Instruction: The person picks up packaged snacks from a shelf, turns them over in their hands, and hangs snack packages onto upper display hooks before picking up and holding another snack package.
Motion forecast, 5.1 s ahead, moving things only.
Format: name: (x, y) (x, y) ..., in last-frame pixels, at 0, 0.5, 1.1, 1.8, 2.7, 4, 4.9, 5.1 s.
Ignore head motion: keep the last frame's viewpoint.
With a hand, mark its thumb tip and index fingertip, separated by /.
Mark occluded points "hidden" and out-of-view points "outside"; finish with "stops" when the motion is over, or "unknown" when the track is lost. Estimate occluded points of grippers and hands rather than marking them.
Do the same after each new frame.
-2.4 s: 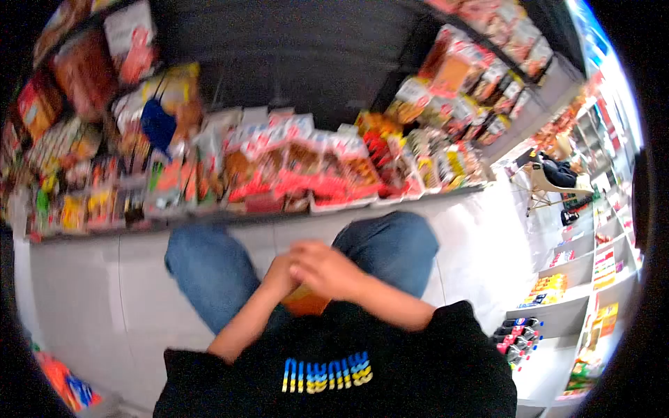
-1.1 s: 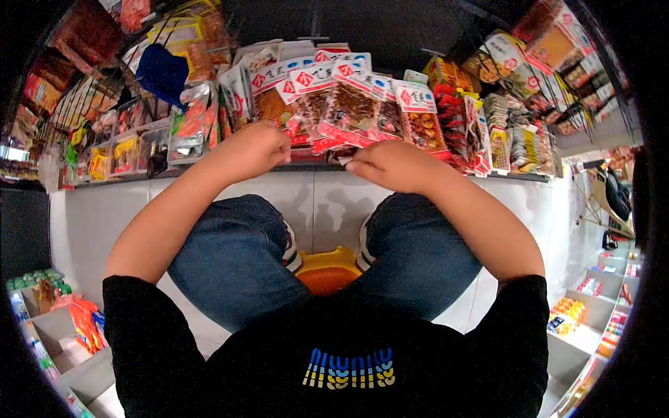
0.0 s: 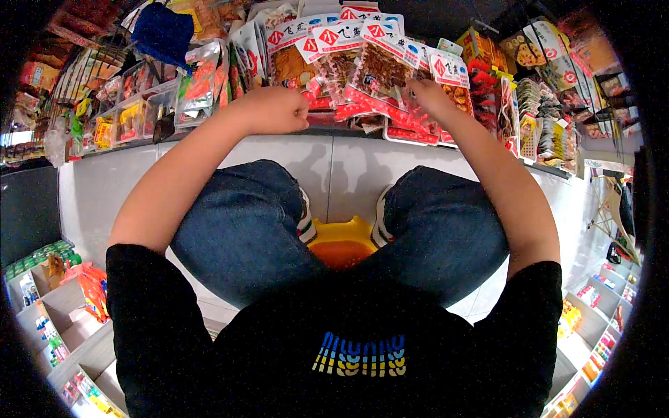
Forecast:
red and white dried fish snack packet: (382, 71) (382, 69) (385, 71) (382, 69) (391, 52) outside outside outside
left hand: (304, 121)/(295, 120) (308, 111)/(311, 109) (324, 108)/(317, 106) (348, 90)/(342, 73) (348, 59)/(345, 68) outside outside outside
right hand: (406, 78)/(410, 87) (405, 81)/(410, 89) (405, 81)/(410, 90) (403, 88)/(408, 97) (415, 60)/(415, 53) (472, 15)/(461, 7) (476, 6)/(456, 9) (479, 3)/(463, 10)

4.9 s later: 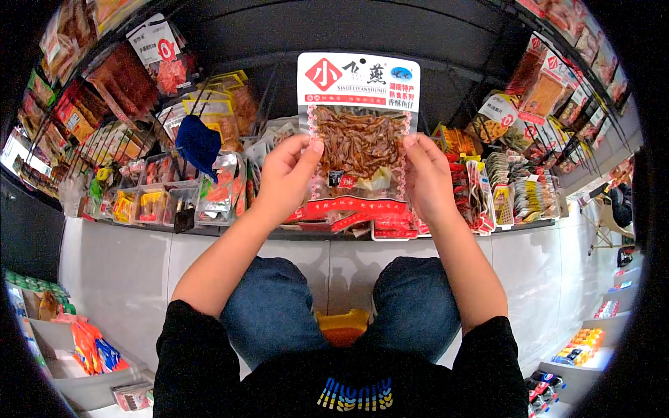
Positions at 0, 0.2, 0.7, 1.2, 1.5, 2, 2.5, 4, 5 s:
red and white dried fish snack packet: (359, 137) (360, 138) (361, 138) (361, 139) (363, 140) (375, 136) (387, 123) (340, 134) (357, 137)
left hand: (318, 143)/(321, 149) (322, 145)/(324, 152) (325, 145)/(329, 147) (325, 145)/(329, 152) (328, 145)/(329, 145) (321, 141)/(325, 140) (360, 171)/(363, 136) (310, 134)/(330, 137) (313, 140)/(333, 147)
right hand: (409, 136)/(398, 142) (410, 135)/(400, 143) (414, 134)/(402, 138) (405, 140)/(393, 141) (399, 143)/(389, 139) (413, 141)/(403, 134) (411, 141)/(405, 124) (380, 163)/(384, 134) (402, 146)/(397, 137)

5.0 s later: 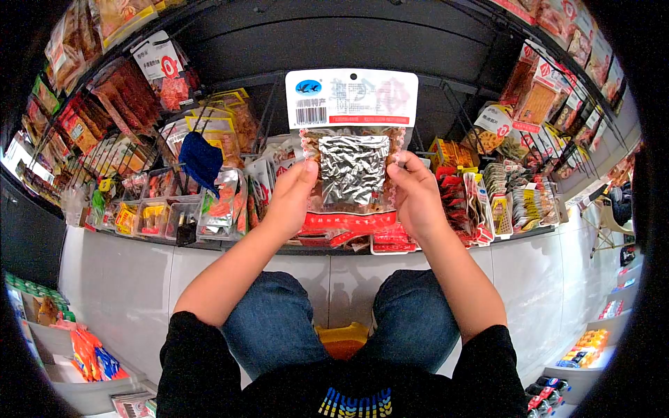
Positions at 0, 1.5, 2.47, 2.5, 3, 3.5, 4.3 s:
red and white dried fish snack packet: (351, 155) (361, 154) (392, 135) (391, 135) (362, 143) (352, 145) (339, 148)
left hand: (310, 158)/(329, 165) (325, 162)/(331, 169) (357, 193)/(363, 157) (359, 195)/(366, 158) (360, 184)/(361, 152) (348, 179)/(355, 157) (301, 153)/(328, 144)
right hand: (395, 163)/(390, 154) (391, 167)/(390, 149) (410, 155)/(412, 144) (410, 155)/(412, 144) (366, 186)/(374, 153) (346, 205)/(361, 155) (391, 165)/(404, 142)

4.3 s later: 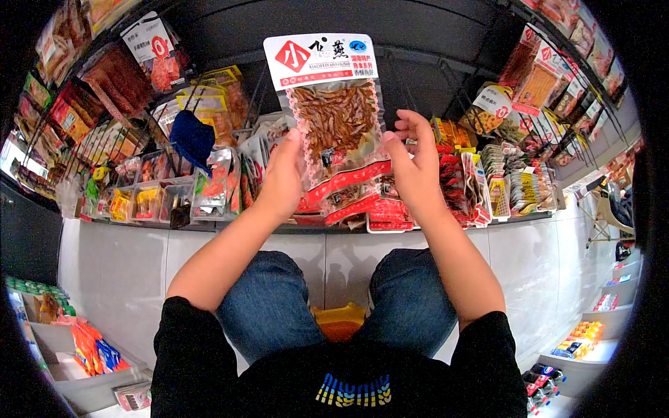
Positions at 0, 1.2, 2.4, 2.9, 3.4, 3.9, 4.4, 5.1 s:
red and white dried fish snack packet: (332, 118) (341, 117) (378, 135) (358, 121) (342, 118) (335, 119) (322, 115) (306, 126)
left hand: (292, 123)/(322, 115) (299, 127)/(325, 125) (366, 190)/(365, 136) (344, 161)/(346, 130) (312, 128)/(329, 123) (301, 121)/(306, 122) (298, 118)/(308, 115) (303, 130)/(311, 131)
right hand: (387, 137)/(401, 114) (367, 142)/(389, 115) (376, 147)/(357, 129) (359, 147)/(374, 122) (373, 142)/(386, 118) (373, 147)/(381, 124) (347, 176)/(354, 134) (313, 218)/(315, 155)

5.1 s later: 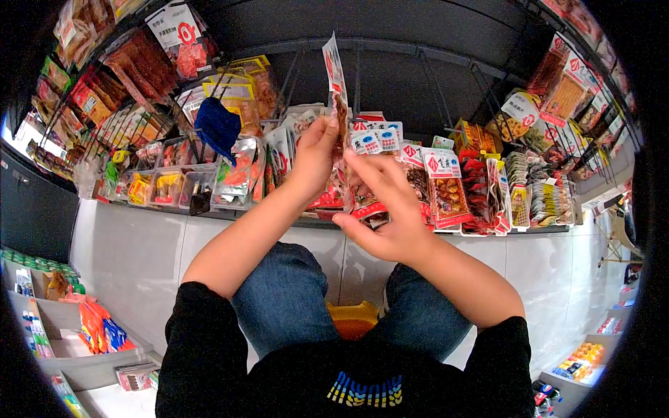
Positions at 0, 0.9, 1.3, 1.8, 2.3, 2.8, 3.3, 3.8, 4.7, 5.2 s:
red and white dried fish snack packet: (341, 120) (351, 123) (365, 117) (365, 119) (367, 124) (382, 126) (383, 125) (386, 126) (404, 113) (387, 105)
left hand: (335, 124)/(343, 126) (358, 136)/(355, 107) (354, 131)/(371, 130) (339, 117)/(369, 113) (321, 113)/(345, 115) (335, 125)/(354, 134) (339, 123)/(361, 129) (348, 127)/(356, 131) (387, 163)/(392, 123) (387, 158)/(377, 115)
right hand: (344, 215)/(352, 151) (346, 213)/(347, 156) (355, 195)/(361, 141) (358, 187)/(376, 131) (403, 142)/(422, 113) (402, 151)/(413, 121) (405, 149)/(414, 121) (414, 145)/(416, 127) (416, 142)/(422, 122) (383, 170)/(401, 123)

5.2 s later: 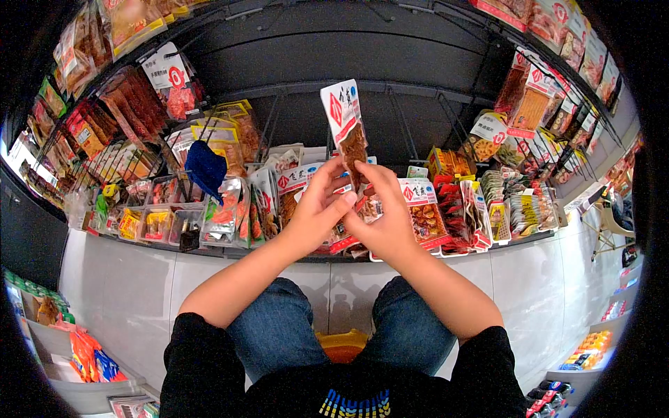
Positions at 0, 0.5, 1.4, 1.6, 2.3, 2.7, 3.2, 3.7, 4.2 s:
red and white dried fish snack packet: (351, 147) (349, 144) (508, 74) (542, 10) hidden hidden hidden outside hidden
left hand: (353, 193)/(344, 156) (325, 180)/(334, 160) (461, 99)/(455, 77) (509, 27)/outside unknown
right hand: (351, 204)/(363, 162) (355, 202)/(361, 170) (497, 137)/(539, 105) (544, 63)/(574, 44) unknown

